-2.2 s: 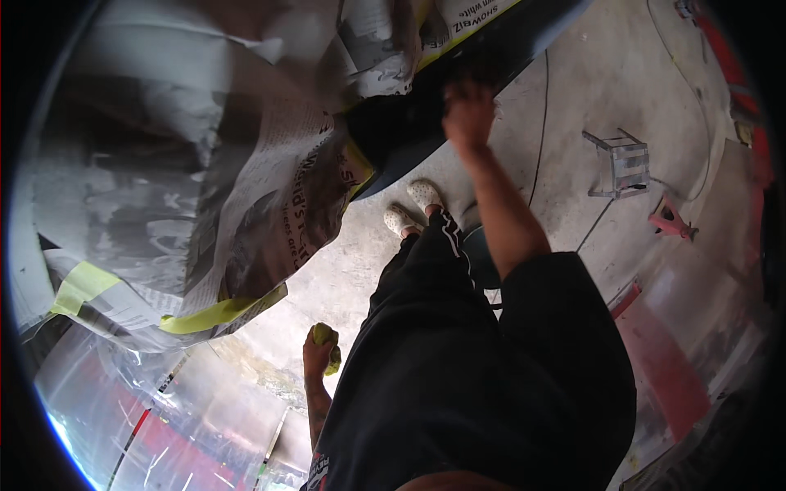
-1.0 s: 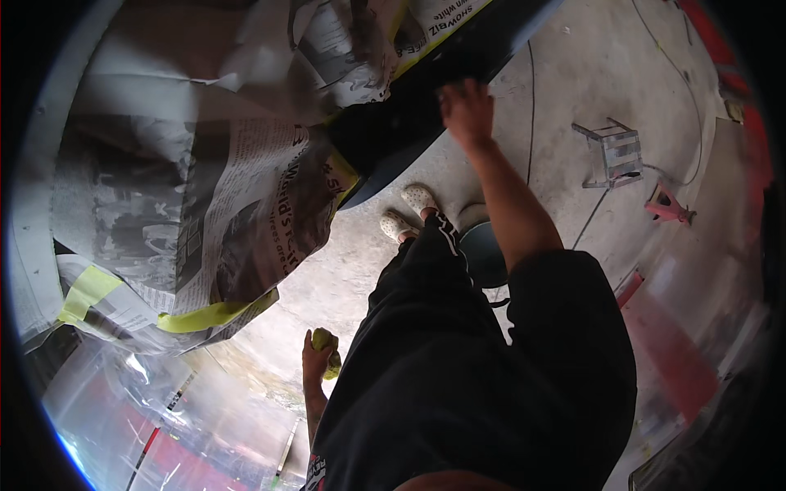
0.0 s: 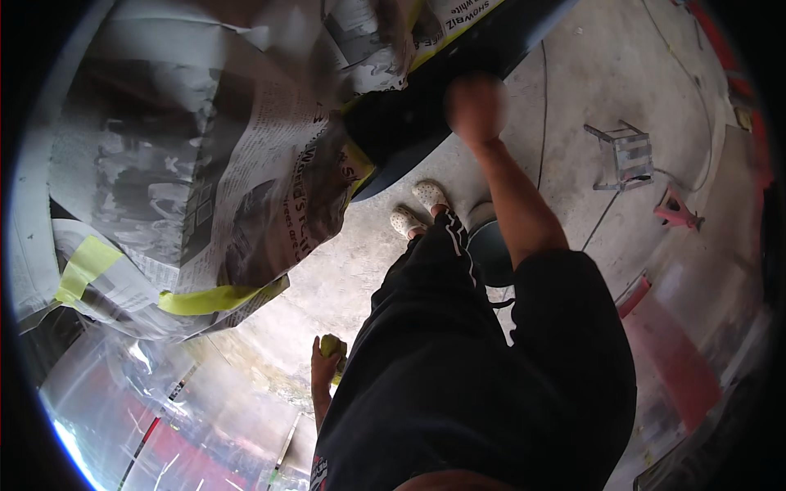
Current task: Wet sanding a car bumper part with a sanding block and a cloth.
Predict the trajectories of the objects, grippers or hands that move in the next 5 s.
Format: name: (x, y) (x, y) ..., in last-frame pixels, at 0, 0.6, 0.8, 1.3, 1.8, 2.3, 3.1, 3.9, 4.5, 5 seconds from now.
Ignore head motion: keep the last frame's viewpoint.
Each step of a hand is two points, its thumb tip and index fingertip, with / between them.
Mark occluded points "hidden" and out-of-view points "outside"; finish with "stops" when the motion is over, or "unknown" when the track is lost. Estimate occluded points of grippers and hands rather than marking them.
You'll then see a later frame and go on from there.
yellow-green cloth: (333, 350) (334, 346) (341, 347) (343, 346) (344, 348) (353, 331) (371, 337) (353, 346) (393, 341) (354, 348)
dark grey sanding block: hidden hidden (451, 100) hidden hidden hidden hidden hidden (330, 190) (298, 204)
left hand: (338, 353)/(317, 334) (339, 345)/(318, 326) (346, 345)/(324, 325) (350, 345)/(327, 326) (349, 346)/(325, 328) (359, 329)/(333, 315) (376, 331)/(354, 330) (349, 342)/(343, 341) (390, 341)/(392, 338) (345, 349)/(353, 353)
right hand: (456, 95)/(460, 81) (469, 86)/(473, 77) (448, 103)/(451, 93) (468, 69)/(472, 59) (461, 80)/(464, 69) (447, 102)/(449, 83) (461, 57)/(470, 47) (444, 186)/(459, 182) (312, 197)/(312, 184) (284, 196)/(286, 186)

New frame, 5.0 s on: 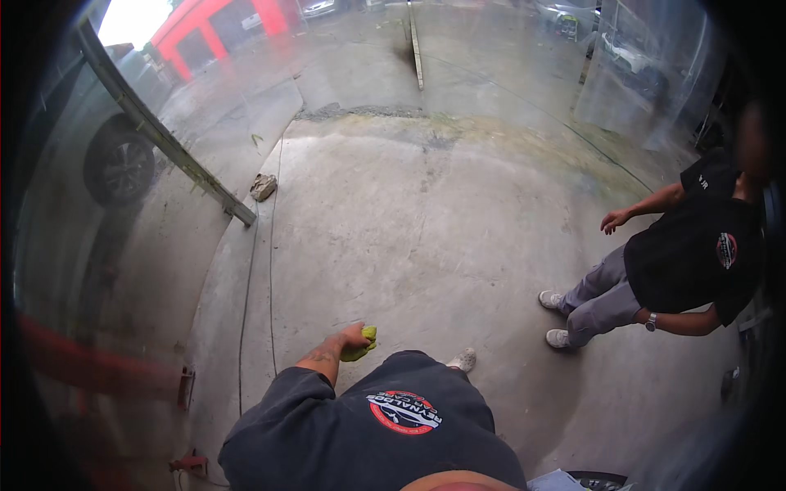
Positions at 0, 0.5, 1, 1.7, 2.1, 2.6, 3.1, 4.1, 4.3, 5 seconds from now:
yellow-green cloth: (364, 341) (362, 306) (367, 265) (466, 265) (459, 267) stops
dark grey sanding block: (467, 459) (497, 430) (476, 407) (495, 254) (489, 260) (485, 250) stops
left hand: (370, 342)/(364, 321) (371, 306)/(368, 285) (376, 262)/(383, 257) (490, 246)/(494, 253) (487, 249)/(493, 250) (482, 239)/(487, 245) (487, 244)/(492, 248) unknown
right hand: (495, 435)/(497, 439) (511, 414)/(514, 418) (492, 396)/(495, 402) (499, 253)/(502, 257) (480, 258)/(496, 260) (476, 252)/(490, 253) stops

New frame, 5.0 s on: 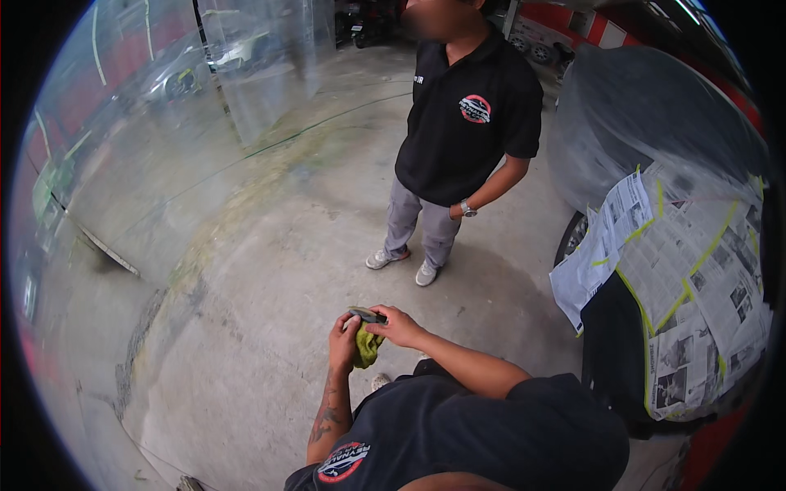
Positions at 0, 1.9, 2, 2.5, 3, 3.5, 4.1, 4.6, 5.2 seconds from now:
yellow-green cloth: (366, 347) (557, 421) (565, 431) (476, 389) (461, 428) (474, 482) (489, 472) outside (471, 482)
dark grey sanding block: (366, 314) (541, 486) outside (572, 484) hidden hidden hidden hidden hidden
left hand: (355, 314)/(355, 310) (575, 410)/(568, 414) (580, 425)/(576, 421) (490, 385)/(482, 373) (470, 421)/(460, 411) (483, 474)/(465, 470) (503, 463)/(481, 462) (478, 482)/(460, 484) (482, 474)/(464, 474)
right hand: (365, 325)/(368, 310) (550, 485)/(550, 482) outside/(549, 490) (585, 476)/(584, 473) (592, 455)/(587, 456) (594, 450)/(587, 452) (591, 455)/(587, 457) (575, 456)/(569, 457) (593, 447)/(586, 450)

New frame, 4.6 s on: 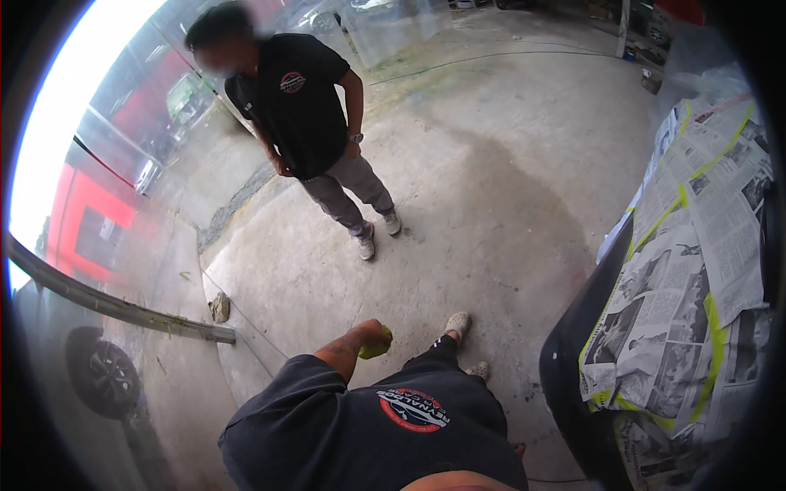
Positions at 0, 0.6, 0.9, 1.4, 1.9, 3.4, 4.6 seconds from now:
yellow-green cloth: (377, 346) (388, 340) (386, 344) (391, 336) (462, 314) (464, 344) (587, 454)
dark grey sanding block: hidden hidden hidden hidden (521, 421) (430, 479) outside
left hand: (390, 339)/(380, 334) (400, 335)/(391, 330) (398, 337)/(389, 330) (402, 326)/(390, 324) (474, 296)/(470, 302) (478, 359)/(482, 352) (577, 465)/(596, 457)
right hand: (518, 441)/(514, 439) (532, 433)/(525, 434) (516, 438)/(516, 437) (524, 440)/(523, 439) (532, 407)/(531, 406) (450, 478)/(451, 478) outside

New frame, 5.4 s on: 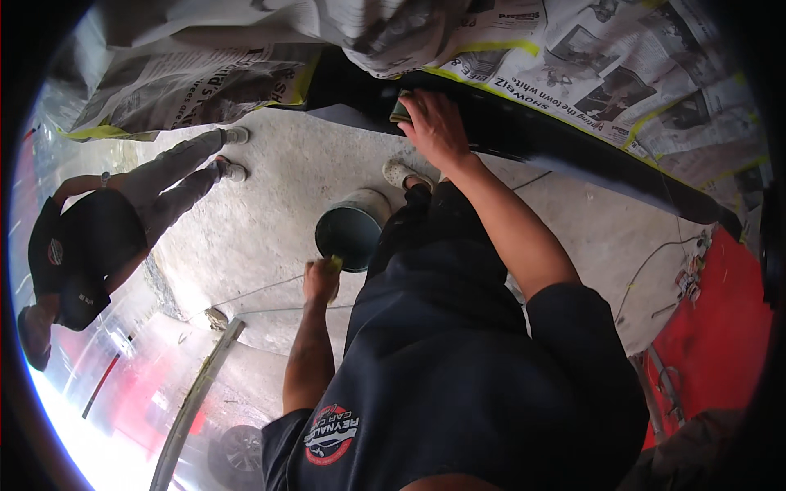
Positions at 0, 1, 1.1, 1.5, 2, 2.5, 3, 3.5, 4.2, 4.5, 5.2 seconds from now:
yellow-green cloth: (333, 270) (362, 208) (372, 173) (395, 103) (338, 287) (345, 262) (346, 277) (343, 274) (350, 267) (345, 264) (343, 268)
dark grey sanding block: (403, 109) (419, 115) (437, 123) (458, 128) (408, 116) (387, 100) (410, 124) (389, 108) (391, 97) (387, 99) (382, 100)
left hand: (339, 262)/(330, 252) (363, 206)/(352, 189) (372, 172)/(358, 154) (393, 113)/(393, 100) (337, 269)/(330, 267) (344, 250)/(332, 243) (344, 263)/(333, 256) (341, 261)/(329, 254) (346, 253)/(334, 245) (344, 250)/(331, 243) (340, 252)/(329, 248)
right hand: (409, 123)/(409, 98) (415, 124)/(413, 104) (437, 135)/(431, 114) (462, 140)/(458, 118) (415, 117)/(410, 104) (398, 108)/(394, 94) (413, 128)/(409, 110) (403, 117)/(397, 101) (396, 108)/(387, 88) (396, 108)/(386, 87) (391, 106)/(380, 87)

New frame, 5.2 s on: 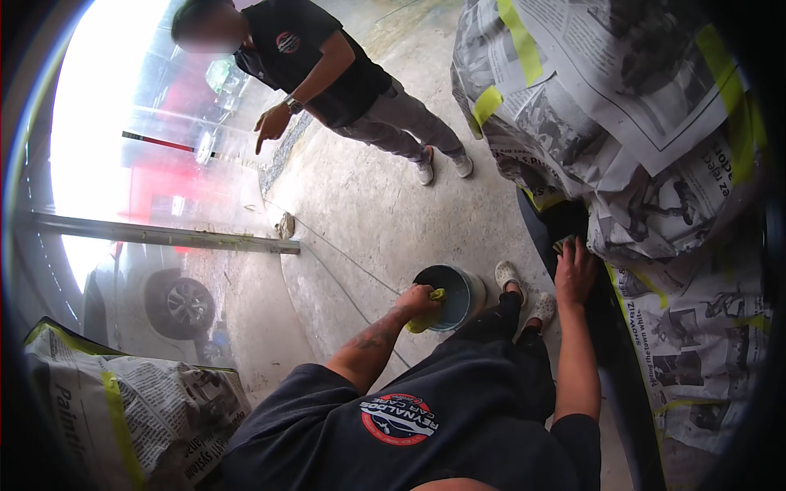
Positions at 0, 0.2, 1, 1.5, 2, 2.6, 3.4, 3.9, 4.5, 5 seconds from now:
yellow-green cloth: (426, 312) (426, 315) (413, 308) (417, 308) (413, 312) (415, 312) (411, 312) (406, 315) (403, 315) (417, 314)
dark grey sanding block: (562, 245) (564, 251) (558, 248) (563, 258) (561, 258) (566, 266) (561, 252) (553, 245) (546, 236) (560, 271)
left hand: (437, 301)/(432, 290) (438, 305)/(434, 295) (426, 297)/(420, 288) (429, 297)/(424, 289) (429, 301)/(418, 295) (427, 301)/(419, 295) (422, 300)/(416, 294) (415, 304)/(409, 300) (418, 304)/(414, 300) (428, 303)/(424, 299)
right hand: (563, 255)/(570, 238) (565, 260)/(572, 243) (565, 263)/(570, 249) (566, 266)/(569, 253) (560, 270)/(566, 253) (561, 268)/(570, 256) (558, 261)/(571, 252) (556, 254)/(563, 246) (555, 251)/(563, 238) (564, 273)/(570, 259)

